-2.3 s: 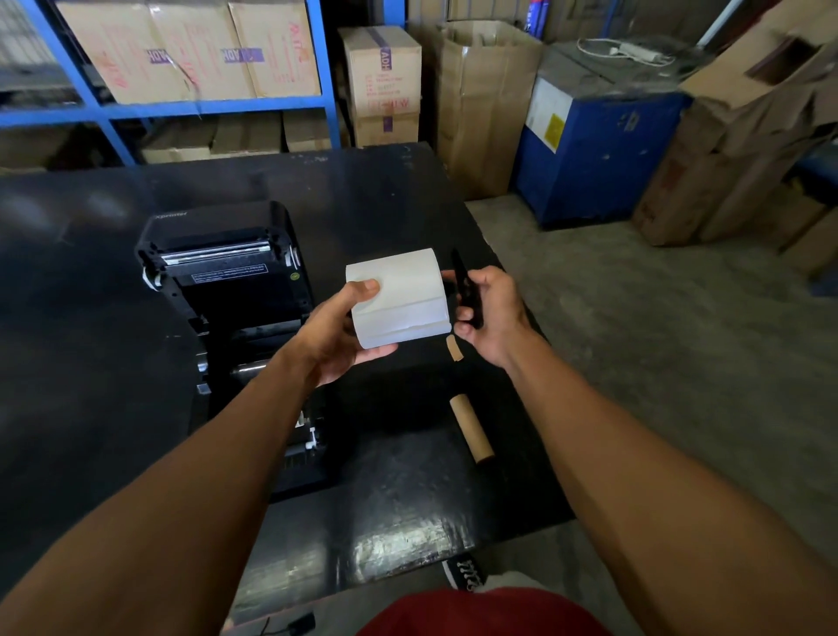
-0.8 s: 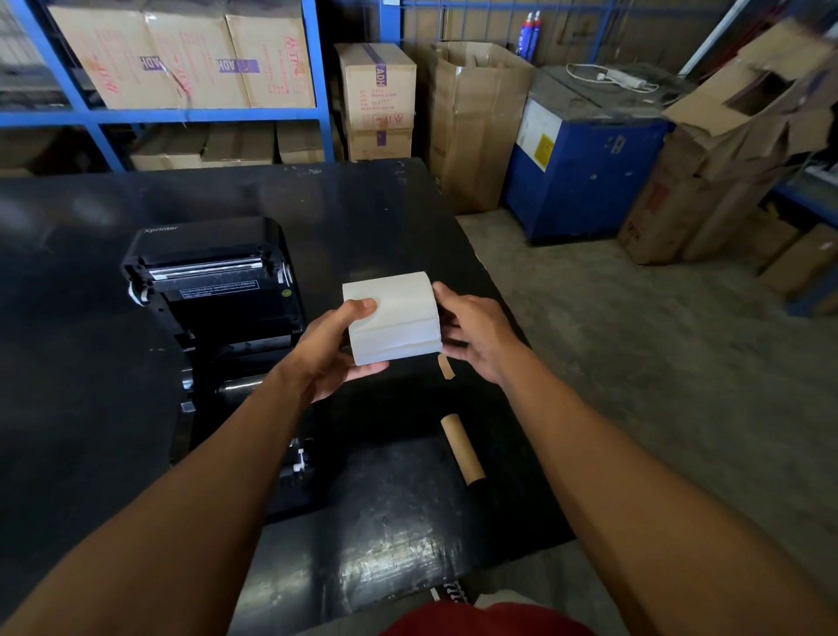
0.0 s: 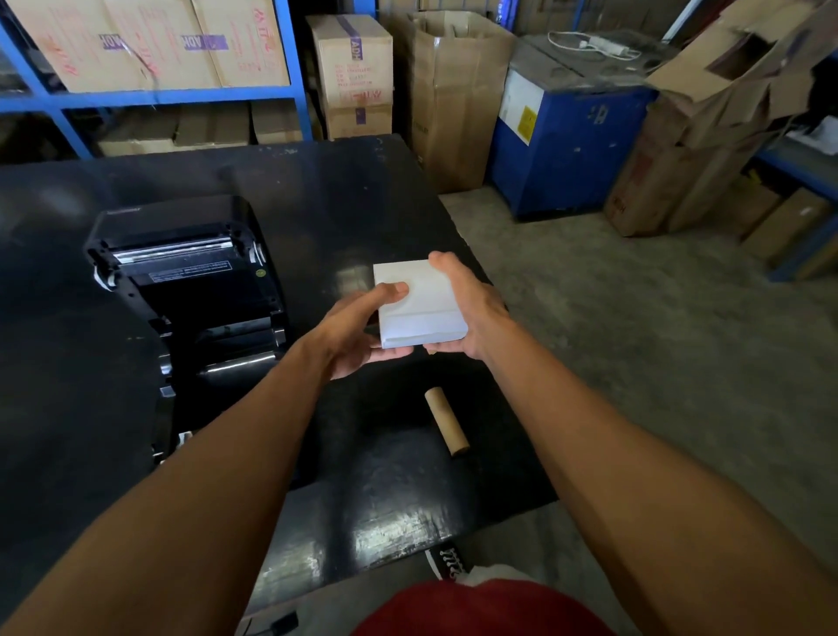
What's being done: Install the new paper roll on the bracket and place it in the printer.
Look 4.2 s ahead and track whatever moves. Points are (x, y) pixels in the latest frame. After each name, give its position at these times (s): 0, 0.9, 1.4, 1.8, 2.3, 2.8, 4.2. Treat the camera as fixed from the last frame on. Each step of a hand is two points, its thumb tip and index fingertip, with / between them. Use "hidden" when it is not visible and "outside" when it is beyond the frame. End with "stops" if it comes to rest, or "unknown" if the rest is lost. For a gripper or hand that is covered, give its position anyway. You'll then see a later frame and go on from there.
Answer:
white paper roll: (419, 303) (481, 326) (490, 328) (501, 331) (496, 327) (494, 319) (474, 327)
black roll spindle bracket: hidden (438, 330) (445, 332) (455, 334) (451, 332) (449, 321) (429, 329)
left hand: (409, 292)/(404, 296) (450, 386)/(456, 384) (460, 407)/(472, 402) (464, 411)/(471, 402) (460, 407)/(462, 393) (491, 383)/(466, 365) (420, 329)/(411, 303)
right hand: (423, 257)/(432, 290) (491, 287)/(485, 310) (499, 289)/(490, 311) (511, 293)/(502, 314) (507, 288)/(494, 310) (505, 284)/(492, 306) (485, 286)/(478, 311)

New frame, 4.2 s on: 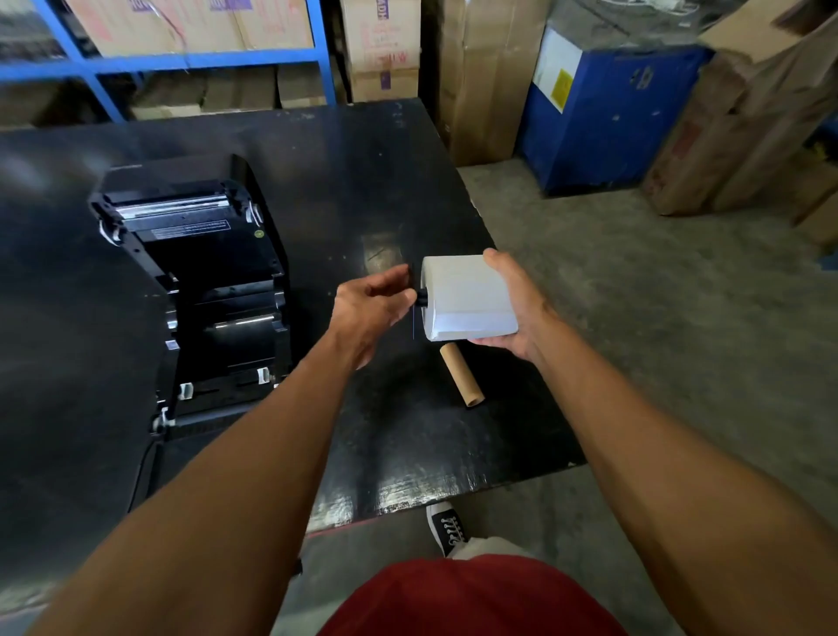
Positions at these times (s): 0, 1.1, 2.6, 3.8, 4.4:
white paper roll: (467, 298) (475, 339) (451, 339) (428, 326) (382, 305)
black bracket end disc: (415, 304) (435, 342) hidden hidden hidden
left hand: (411, 296)/(405, 271) (432, 344)/(435, 336) (405, 351)/(416, 338) (382, 330)/(390, 325) (329, 315)/(336, 307)
right hand: (477, 255)/(474, 282) (480, 301)/(487, 329) (494, 346)/(475, 339) (475, 331)/(457, 323) (430, 310)/(413, 299)

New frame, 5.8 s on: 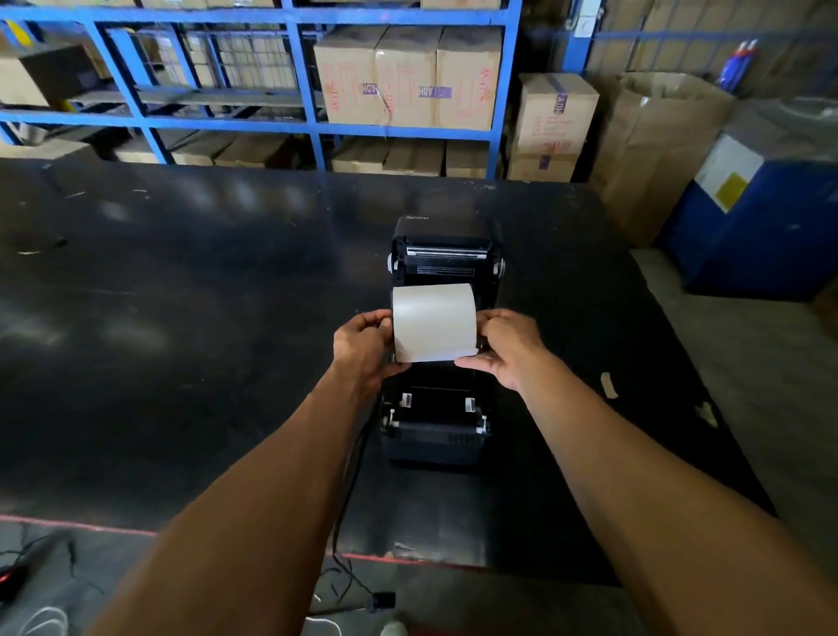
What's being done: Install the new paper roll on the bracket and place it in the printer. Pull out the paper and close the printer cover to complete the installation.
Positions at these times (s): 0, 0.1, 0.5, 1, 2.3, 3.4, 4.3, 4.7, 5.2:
white paper roll: (433, 323) (433, 322) (444, 336) (446, 342) (450, 346) (443, 343) (445, 350) stops
left hand: (391, 326)/(396, 319) (389, 325)/(394, 317) (400, 342)/(409, 327) (401, 344)/(413, 330) (417, 329)/(423, 338) (417, 338)/(418, 342) (413, 344)/(410, 340) (413, 346)/(416, 343) (417, 346)/(415, 348)
right hand: (478, 332)/(470, 322) (476, 332)/(467, 321) (488, 351)/(477, 336) (478, 336)/(477, 332) (464, 330)/(468, 341) (460, 331)/(463, 333) (460, 366)/(471, 362) (479, 391)/(478, 370) (468, 393)/(464, 384)

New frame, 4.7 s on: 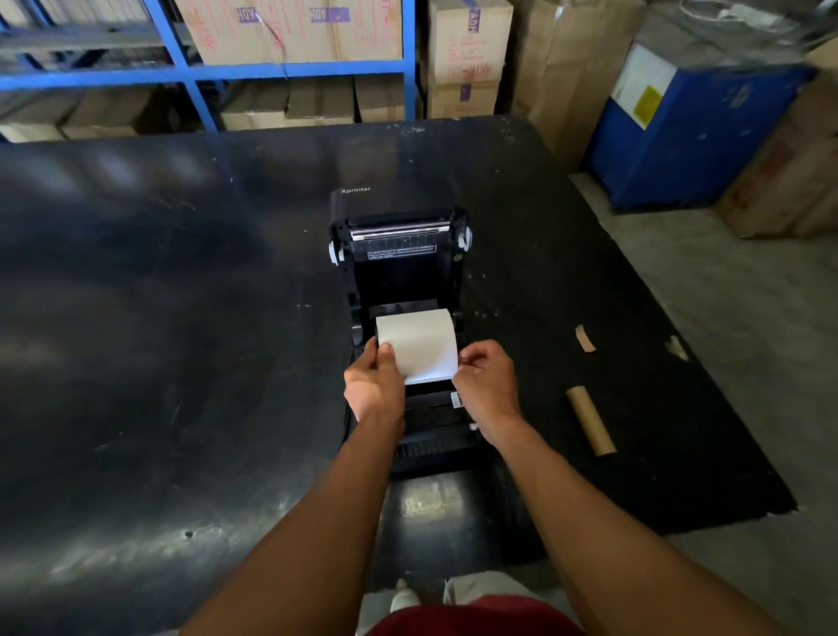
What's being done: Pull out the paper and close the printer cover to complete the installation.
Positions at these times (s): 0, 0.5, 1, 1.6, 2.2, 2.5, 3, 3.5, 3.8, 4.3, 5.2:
left hand: (381, 346)/(383, 339) (385, 344)/(381, 344) (387, 328)/(366, 348) (429, 413)/(422, 395) (438, 439)/(422, 395) (432, 425)/(423, 384) (429, 435)/(420, 393) (426, 439)/(414, 398) (428, 464)/(416, 412) (406, 438)/(409, 443) (417, 427)/(418, 408)
right hand: (464, 381)/(459, 359) (452, 385)/(446, 376) (456, 375)/(452, 365) (452, 390)/(441, 381) (445, 420)/(444, 393) (445, 418)/(443, 387) (460, 421)/(440, 393) (461, 424)/(442, 398) (451, 456)/(451, 401) (459, 430)/(448, 417) (460, 413)/(459, 415)

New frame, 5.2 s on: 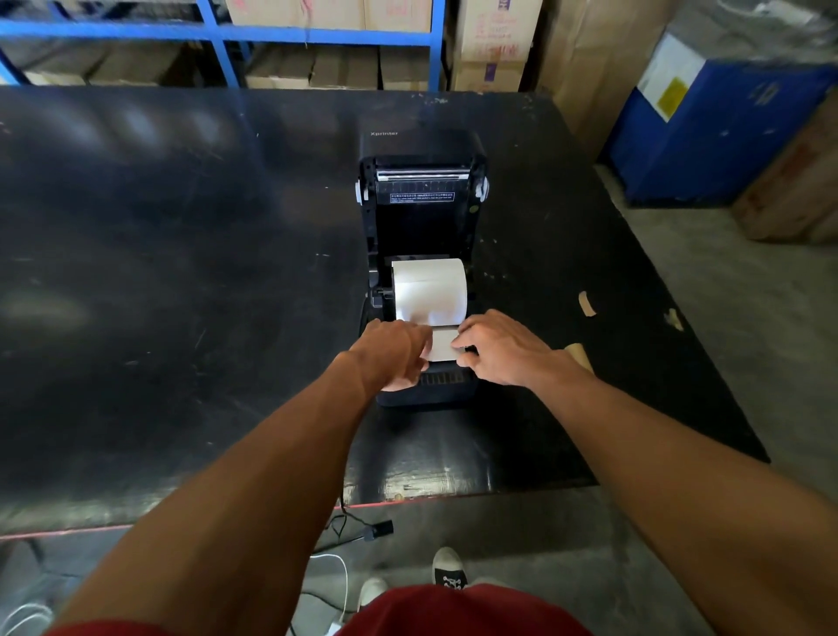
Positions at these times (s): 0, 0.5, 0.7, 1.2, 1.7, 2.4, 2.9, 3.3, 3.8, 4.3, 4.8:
left hand: (423, 362)/(425, 347) (409, 357)/(419, 352) (395, 374)/(417, 354) (397, 403)/(419, 375) (392, 418)/(422, 391) (395, 434)/(421, 411) (412, 435)/(426, 413) (410, 385)/(428, 374) (419, 376)/(426, 378) (419, 342)/(426, 348) (368, 137)/(339, 177)
right hand: (464, 353)/(462, 356) (463, 349)/(463, 352) (466, 360)/(459, 348) (466, 385)/(465, 373) (468, 401)/(465, 393) (467, 417)/(466, 415) (466, 418)/(468, 415) (462, 412)/(479, 428) (451, 384)/(470, 370) (460, 341)/(483, 351) (485, 140)/(502, 161)

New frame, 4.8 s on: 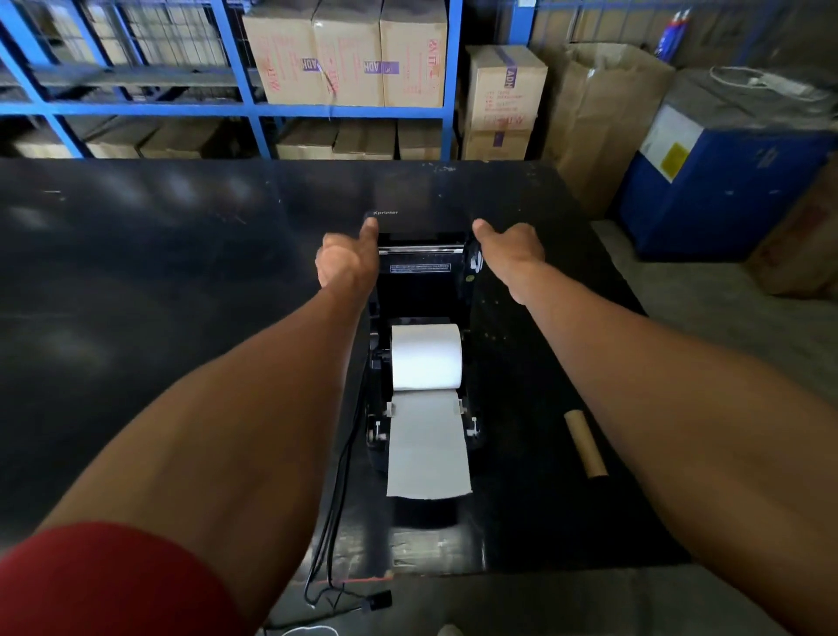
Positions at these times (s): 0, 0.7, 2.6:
black printer cover: (422, 258) (421, 271) (423, 375)
left hand: (368, 218)/(343, 250) (382, 239)/(369, 262) (384, 409)/(376, 425)
right hand: (477, 219)/(495, 235) (463, 232)/(482, 252) (467, 404)/(491, 416)

